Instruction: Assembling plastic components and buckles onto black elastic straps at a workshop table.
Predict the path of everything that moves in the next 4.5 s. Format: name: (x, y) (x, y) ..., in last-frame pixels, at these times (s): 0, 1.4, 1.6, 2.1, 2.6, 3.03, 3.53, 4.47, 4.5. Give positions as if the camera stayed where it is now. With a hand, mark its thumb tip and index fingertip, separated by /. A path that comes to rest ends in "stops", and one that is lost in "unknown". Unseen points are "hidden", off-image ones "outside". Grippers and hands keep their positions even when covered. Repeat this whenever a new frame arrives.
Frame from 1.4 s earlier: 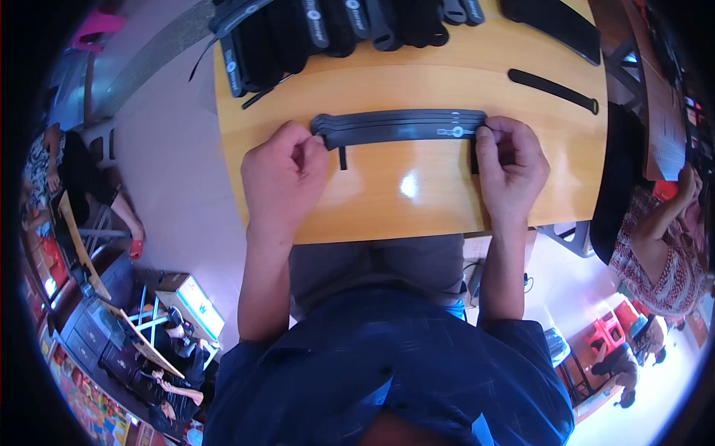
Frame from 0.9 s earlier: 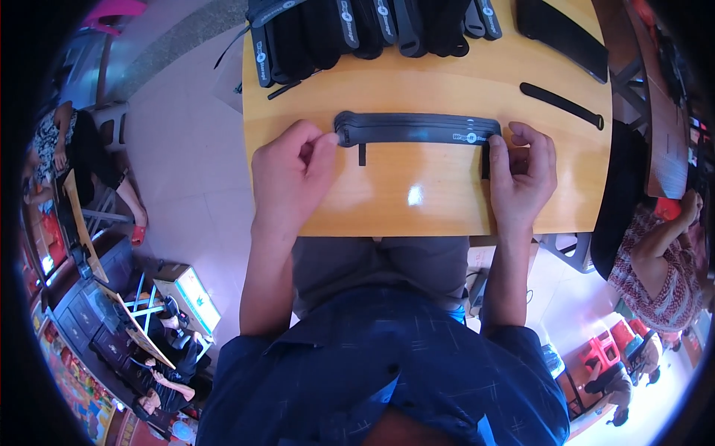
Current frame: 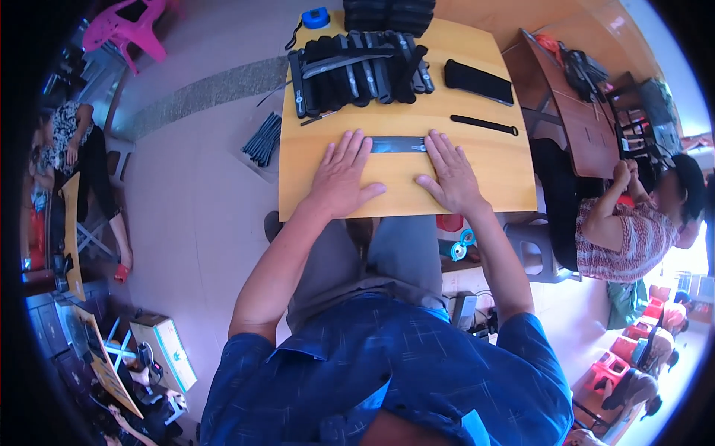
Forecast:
gray and black strap with white logo: (484, 123) (484, 123) (488, 127) (486, 201) (431, 240) (410, 212) (401, 185) (402, 156) (401, 156)
left hand: (382, 187)/(365, 139) (349, 203)/(328, 162) (349, 213)/(336, 173) (352, 214)/(343, 179) (403, 252)/(404, 231) (368, 220)/(364, 229) (348, 191)/(349, 196) (339, 159)/(339, 167) (340, 159)/(339, 167)
right hand: (416, 179)/(428, 139) (451, 144)/(467, 118) (464, 141)/(475, 123) (463, 213)/(474, 191) (434, 221)/(440, 218) (452, 192)/(443, 190) (447, 174)/(438, 173) (448, 155)/(447, 152) (448, 155)/(447, 152)

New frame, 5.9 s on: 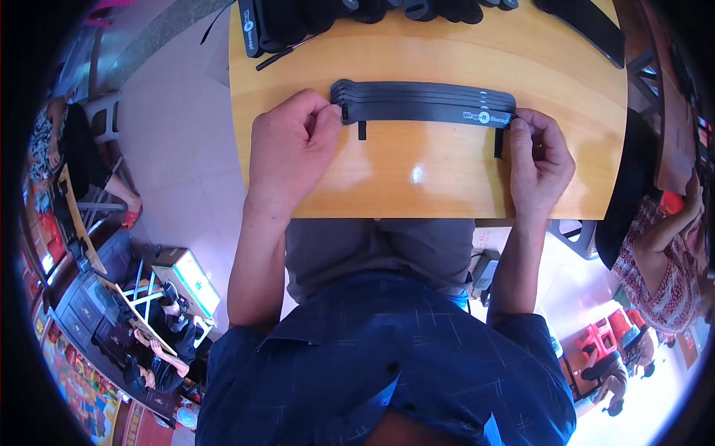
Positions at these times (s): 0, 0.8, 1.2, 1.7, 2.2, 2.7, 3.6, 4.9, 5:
left hand: (333, 112)/(327, 125) (330, 113)/(324, 126) (331, 111)/(320, 125) (325, 104)/(312, 120) (338, 136)/(319, 118) (410, 189)/(389, 100) (344, 220)/(329, 190) (317, 195)/(317, 184) (311, 185)/(308, 167)
right hand: (519, 121)/(517, 114) (514, 120)/(515, 114) (513, 118)/(516, 115) (504, 116)/(509, 114) (512, 137)/(531, 118) (435, 174)/(472, 108) (501, 26)/outside outside outside

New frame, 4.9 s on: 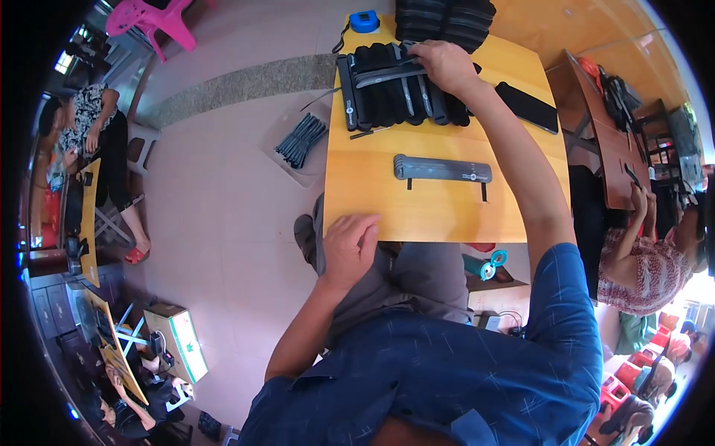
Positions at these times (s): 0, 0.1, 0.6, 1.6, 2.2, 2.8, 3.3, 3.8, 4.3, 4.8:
thin bunch of black and gray straps: (422, 89) (423, 85) (477, 31) (438, 214) (428, 211) (435, 211) (436, 210) stops
thin black-handled metal pick: (364, 134) (364, 134) (364, 134) (364, 134) (354, 140) (384, 235) (388, 228) (389, 219) (397, 218) (399, 218)
left hand: (374, 226)/(376, 217) (376, 212)/(376, 200) (414, 183)/(405, 148) (389, 197)/(386, 188) (352, 144)/(347, 142) (380, 237)/(382, 231) (388, 224)/(386, 225) (386, 217)/(385, 216) (396, 216)/(395, 216) (397, 216)/(395, 215)
right hand: (423, 58)/(412, 48) (424, 50)/(410, 41) (461, 35)/(457, 30) (416, 221)/(416, 214) (409, 218)/(411, 215) (411, 218)/(412, 210) (413, 216)/(413, 210) stops

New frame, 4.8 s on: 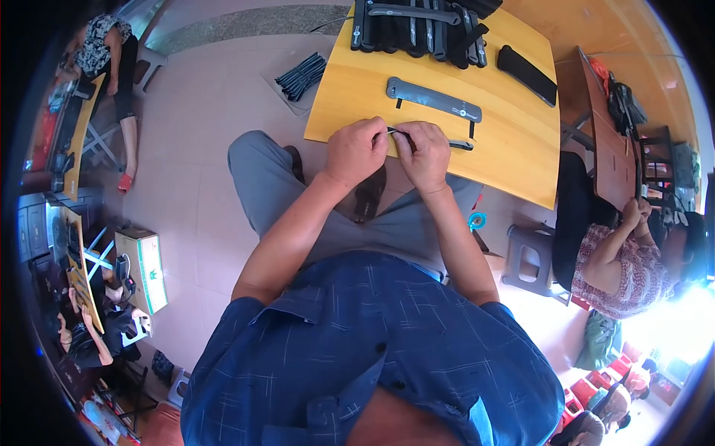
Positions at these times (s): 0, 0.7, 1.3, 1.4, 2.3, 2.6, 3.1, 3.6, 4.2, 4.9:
thin black-handled metal pick: (384, 133) (387, 135) (382, 132) (382, 134) (345, 128) (363, 136) (362, 133) (360, 132) (372, 131) (372, 129)
left hand: (383, 134)/(381, 133) (384, 135)/(382, 137) (381, 134)/(379, 134) (380, 134)/(379, 135) (345, 129)/(343, 131) (364, 134)/(363, 135) (366, 132)/(363, 132) (362, 131)/(369, 128) (365, 133)/(377, 129) (367, 125)/(377, 125)

